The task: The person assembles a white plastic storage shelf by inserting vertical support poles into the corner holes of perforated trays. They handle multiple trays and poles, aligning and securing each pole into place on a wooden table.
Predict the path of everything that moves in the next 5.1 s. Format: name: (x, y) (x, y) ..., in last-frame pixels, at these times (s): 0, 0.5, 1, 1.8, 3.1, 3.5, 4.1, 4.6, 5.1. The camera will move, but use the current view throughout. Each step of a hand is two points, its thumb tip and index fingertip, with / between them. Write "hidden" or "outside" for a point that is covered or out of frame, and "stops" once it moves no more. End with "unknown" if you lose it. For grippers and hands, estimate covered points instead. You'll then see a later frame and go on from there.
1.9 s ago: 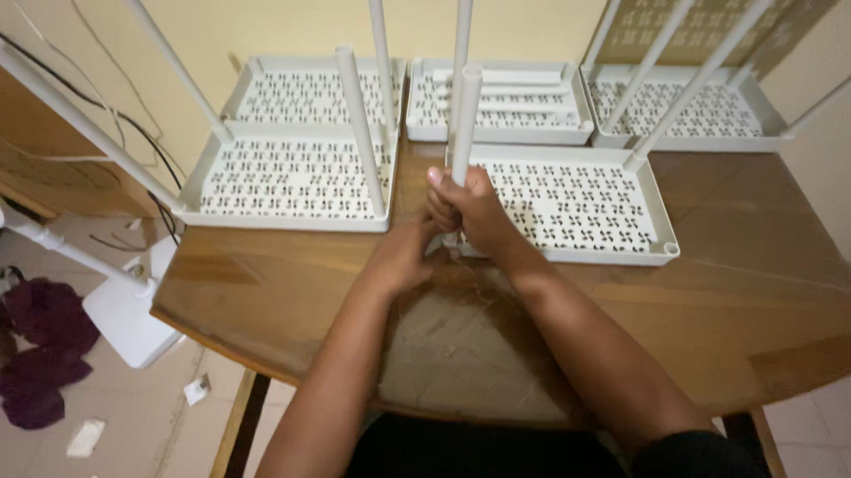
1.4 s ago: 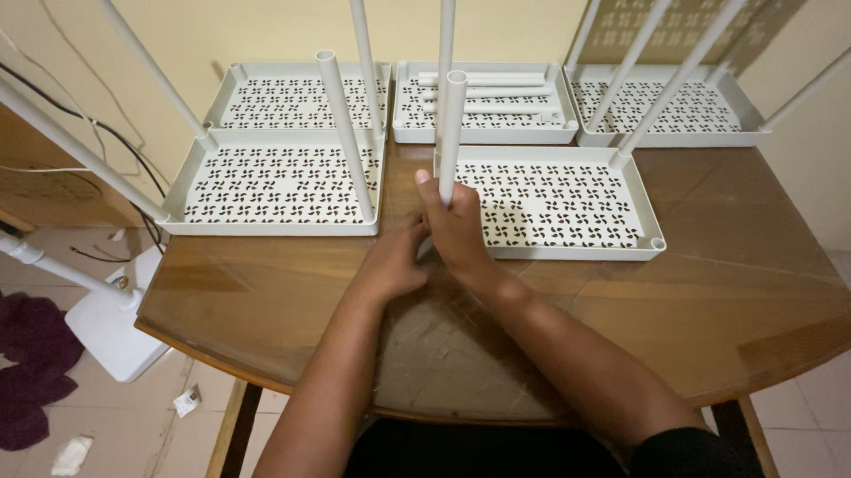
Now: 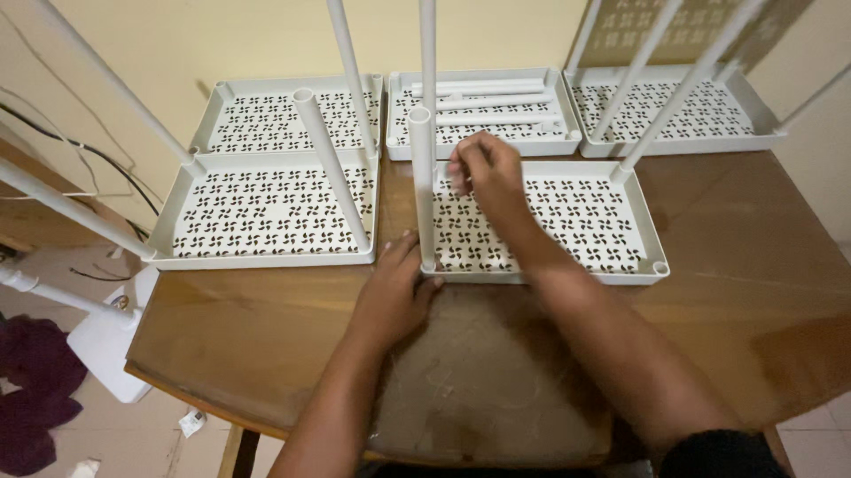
white perforated tray: (543, 222) (524, 207) (523, 206) (521, 215) stops
white plastic pole: (492, 118) (469, 117) (471, 122) (578, 93) (737, 173) (720, 177) (717, 176) stops
left hand: (440, 280)/(431, 247) (429, 245)/(400, 218) (511, 266)/(517, 247) (537, 271)/(524, 229) (529, 266)/(513, 230) (544, 270)/(546, 239) (551, 273)/(562, 250) stops
right hand: (463, 141)/(453, 159) (488, 120)/(490, 120) (485, 124)/(479, 117) (561, 116)/(570, 95) (710, 167)/(699, 210) (692, 174)/(686, 214) (671, 180)/(680, 221) (676, 191)/(674, 214) (665, 183)/(657, 222)

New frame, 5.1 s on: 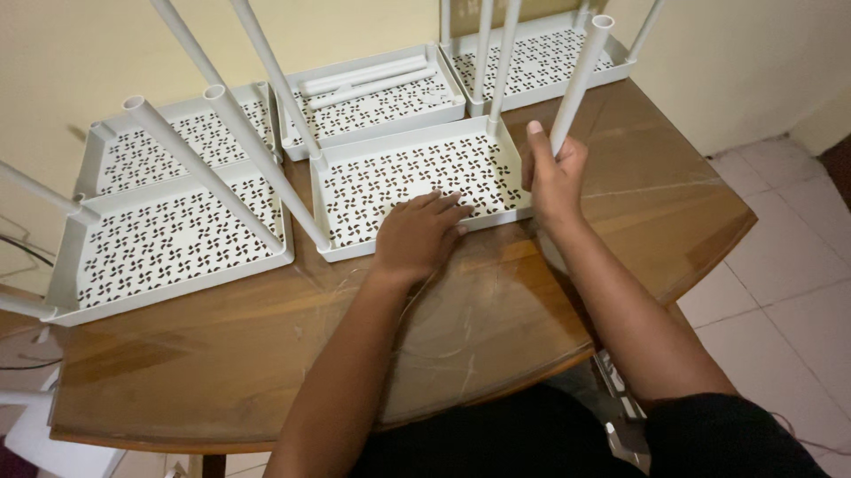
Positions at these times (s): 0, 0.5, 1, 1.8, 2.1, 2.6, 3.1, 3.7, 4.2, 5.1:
white plastic pole: (568, 113) (557, 121) (558, 116) (557, 121) (563, 118) (554, 116) (544, 117) (535, 113) (539, 109) (554, 116)
right hand: (534, 125)/(538, 163) (529, 139)/(548, 164) (533, 142)/(547, 165) (526, 141)/(534, 176) (525, 151)/(545, 173) (526, 147)/(544, 172) (530, 139)/(533, 177) (522, 147)/(540, 173) stops

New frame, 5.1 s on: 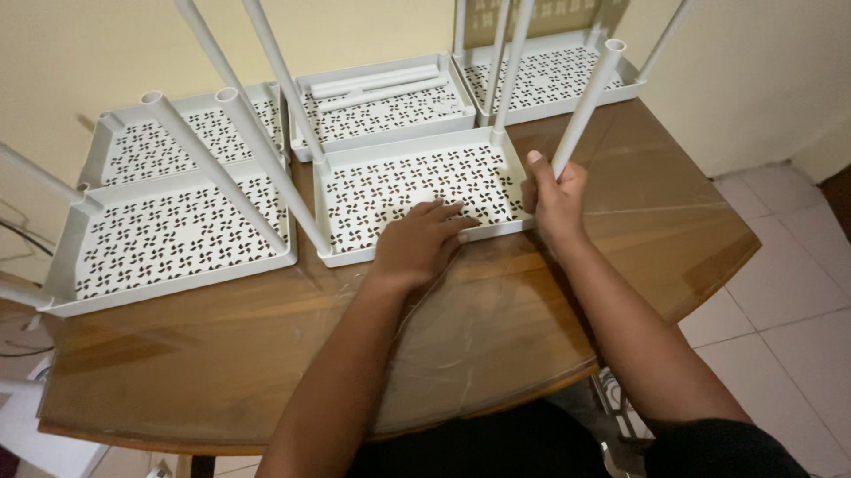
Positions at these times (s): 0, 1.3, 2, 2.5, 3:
white perforated tray: (420, 195) (447, 212) (493, 192) (536, 182) (539, 181)
white plastic pole: (576, 129) (573, 177) stops
left hand: (463, 239)/(473, 221) (446, 260)/(446, 221) (438, 246)/(481, 196) (425, 230)/(443, 223) (424, 228)/(431, 214)
right hand: (535, 156)/(540, 184) (454, 269)/(458, 247) (468, 254)/(471, 238) (497, 222)/(512, 217) (440, 250)/(463, 233)

